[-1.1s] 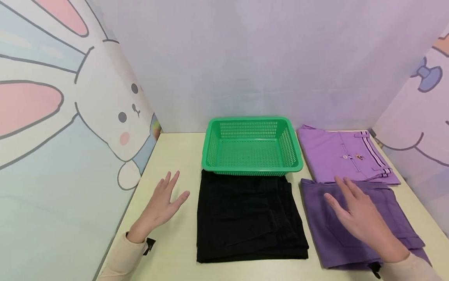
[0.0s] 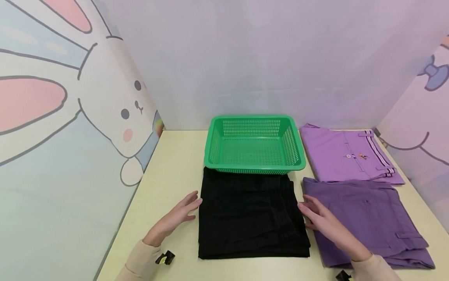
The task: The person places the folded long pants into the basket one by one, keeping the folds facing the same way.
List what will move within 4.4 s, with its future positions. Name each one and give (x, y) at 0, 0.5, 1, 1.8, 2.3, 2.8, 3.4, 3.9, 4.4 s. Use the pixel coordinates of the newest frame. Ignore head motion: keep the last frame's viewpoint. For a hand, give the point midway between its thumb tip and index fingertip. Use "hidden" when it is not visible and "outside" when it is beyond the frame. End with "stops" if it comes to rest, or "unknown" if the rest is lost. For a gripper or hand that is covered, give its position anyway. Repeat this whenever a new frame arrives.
left hand: (197, 197) (200, 199) (220, 202) (270, 218) (258, 216) (230, 210) (200, 202) (213, 213) (211, 216)
right hand: (304, 202) (302, 201) (293, 204) (283, 204) (284, 204) (280, 202) (279, 199) (275, 200) (277, 195)

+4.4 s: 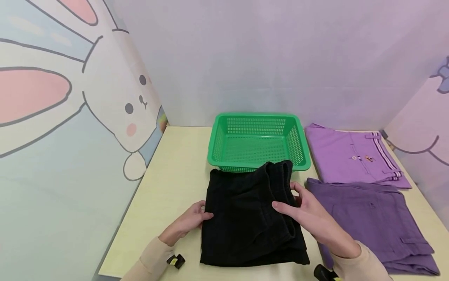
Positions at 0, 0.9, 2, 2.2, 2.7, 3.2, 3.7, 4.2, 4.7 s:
black folded pants: (251, 215) (253, 210) (260, 195) (261, 188) (262, 172) (262, 160) (262, 150) (260, 140) (261, 137)
left hand: (213, 214) (199, 201) (200, 179) (201, 170) (206, 156) (212, 144) (216, 133) (217, 125) (220, 121)
right hand: (281, 196) (293, 188) (311, 174) (312, 170) (310, 156) (308, 147) (304, 137) (300, 129) (300, 126)

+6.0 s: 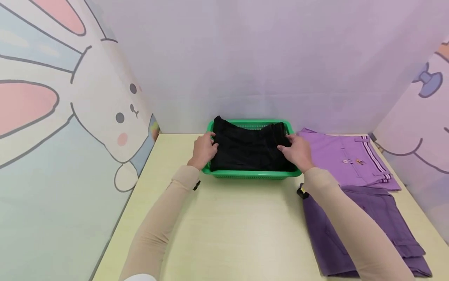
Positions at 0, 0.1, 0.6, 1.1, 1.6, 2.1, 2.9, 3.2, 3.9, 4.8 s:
left hand: (216, 139) (216, 140) (215, 145) (217, 148) (219, 151) (220, 161) (255, 175) (273, 188) (319, 229) (316, 228)
right hand: (285, 141) (284, 142) (281, 155) (284, 157) (278, 156) (278, 167) (321, 176) (322, 195) (320, 212) (351, 217)

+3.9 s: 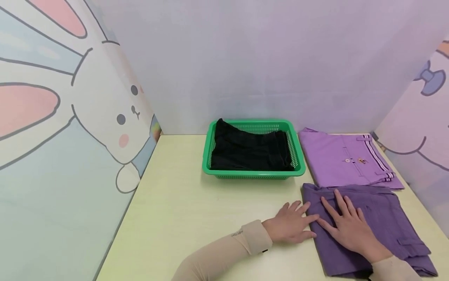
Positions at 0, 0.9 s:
right hand: (323, 212) (354, 217)

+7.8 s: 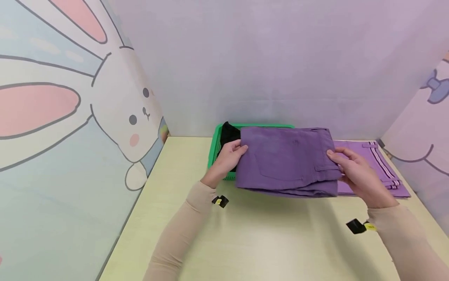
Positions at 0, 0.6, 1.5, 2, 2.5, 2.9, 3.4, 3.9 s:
dark purple folded pants: (288, 161) (272, 154) (261, 148) (258, 149) stops
left hand: (250, 145) (238, 140) (229, 136) (227, 141) (226, 142) (227, 150) stops
right hand: (332, 154) (309, 148) (297, 141) (292, 144) (289, 148) (289, 153) stops

